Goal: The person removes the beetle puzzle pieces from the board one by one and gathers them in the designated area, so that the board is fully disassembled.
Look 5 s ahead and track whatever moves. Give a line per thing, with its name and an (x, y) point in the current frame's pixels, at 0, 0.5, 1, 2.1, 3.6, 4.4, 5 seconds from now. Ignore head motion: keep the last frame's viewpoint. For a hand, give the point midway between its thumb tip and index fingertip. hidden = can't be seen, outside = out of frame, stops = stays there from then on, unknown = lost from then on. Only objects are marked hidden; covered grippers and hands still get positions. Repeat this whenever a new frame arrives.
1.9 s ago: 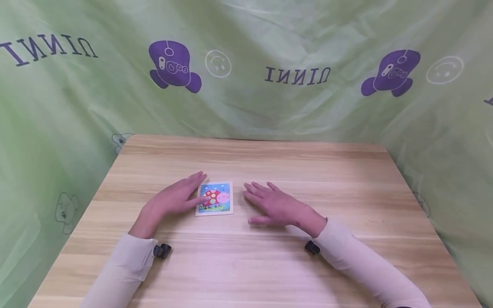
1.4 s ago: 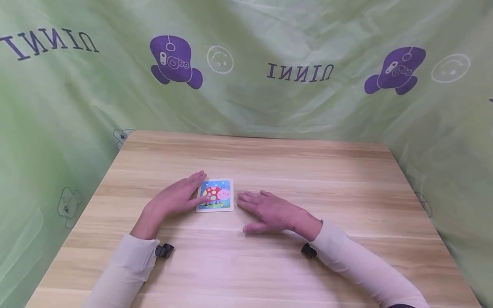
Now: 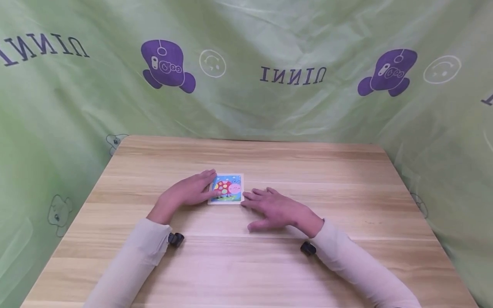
wooden beetle puzzle board: (226, 189) (239, 181) (244, 178) stops
blue corner puzzle piece: (236, 180) (236, 180) (236, 180) (236, 180) (236, 180) (250, 166) (250, 167)
left hand: (217, 184) (230, 176) unknown
right hand: (244, 217) (256, 207) (262, 203) (264, 173) (257, 173) (257, 173) (257, 169)

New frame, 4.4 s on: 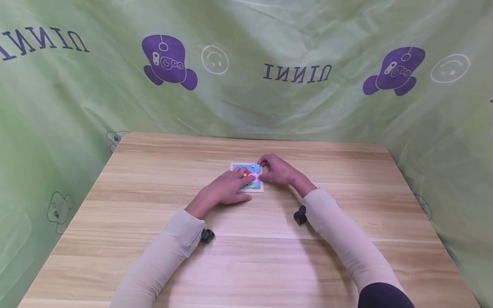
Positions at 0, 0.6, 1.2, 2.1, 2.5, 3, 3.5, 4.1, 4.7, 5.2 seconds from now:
blue corner puzzle piece: (256, 169) (256, 169) (255, 169) (285, 167) (307, 164) (325, 165) (331, 166) stops
right hand: (259, 172) (259, 168) (260, 164) (290, 162) (312, 161) (331, 161) (338, 163) (337, 162) (337, 164) (333, 161)

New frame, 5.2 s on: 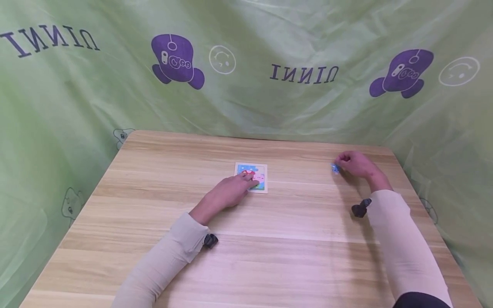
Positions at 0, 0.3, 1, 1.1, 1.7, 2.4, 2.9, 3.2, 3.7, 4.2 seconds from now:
right hand: (338, 163) (322, 161) (284, 164) (280, 165) (261, 171) (260, 174) (260, 175) (260, 174) (258, 170) (258, 170)

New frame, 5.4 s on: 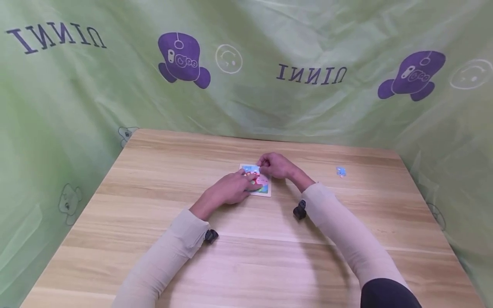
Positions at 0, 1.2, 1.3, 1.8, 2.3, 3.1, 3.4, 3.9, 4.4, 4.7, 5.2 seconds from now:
blue and red edge puzzle piece: (254, 169) (254, 170) (254, 170) (254, 170) (254, 170) (265, 168) (275, 166) (297, 165) (311, 166) stops
right hand: (260, 169) (260, 169) (260, 169) (260, 169) (260, 168) (270, 165) (281, 164) (303, 163) (318, 164) stops

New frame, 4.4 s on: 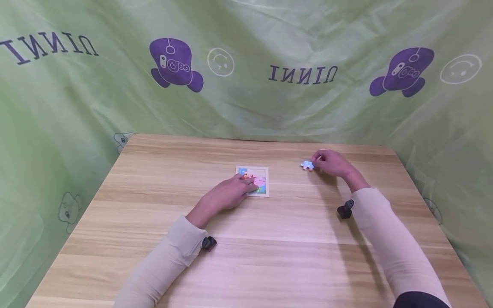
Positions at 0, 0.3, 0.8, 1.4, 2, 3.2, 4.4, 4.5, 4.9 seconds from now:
right hand: (314, 163) (317, 163) (316, 164) (308, 163) (292, 163) (251, 173) (247, 167) stops

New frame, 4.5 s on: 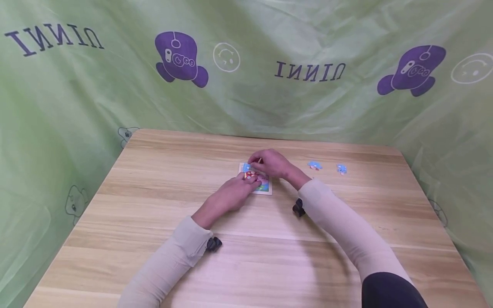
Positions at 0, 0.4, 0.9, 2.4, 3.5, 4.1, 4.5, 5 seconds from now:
blue corner puzzle piece with red tab: (247, 168) (248, 168) (258, 166) (294, 161) stops
right hand: (250, 165) (251, 163) (262, 162) (298, 157) (298, 156) (288, 159) (275, 169) (268, 176)

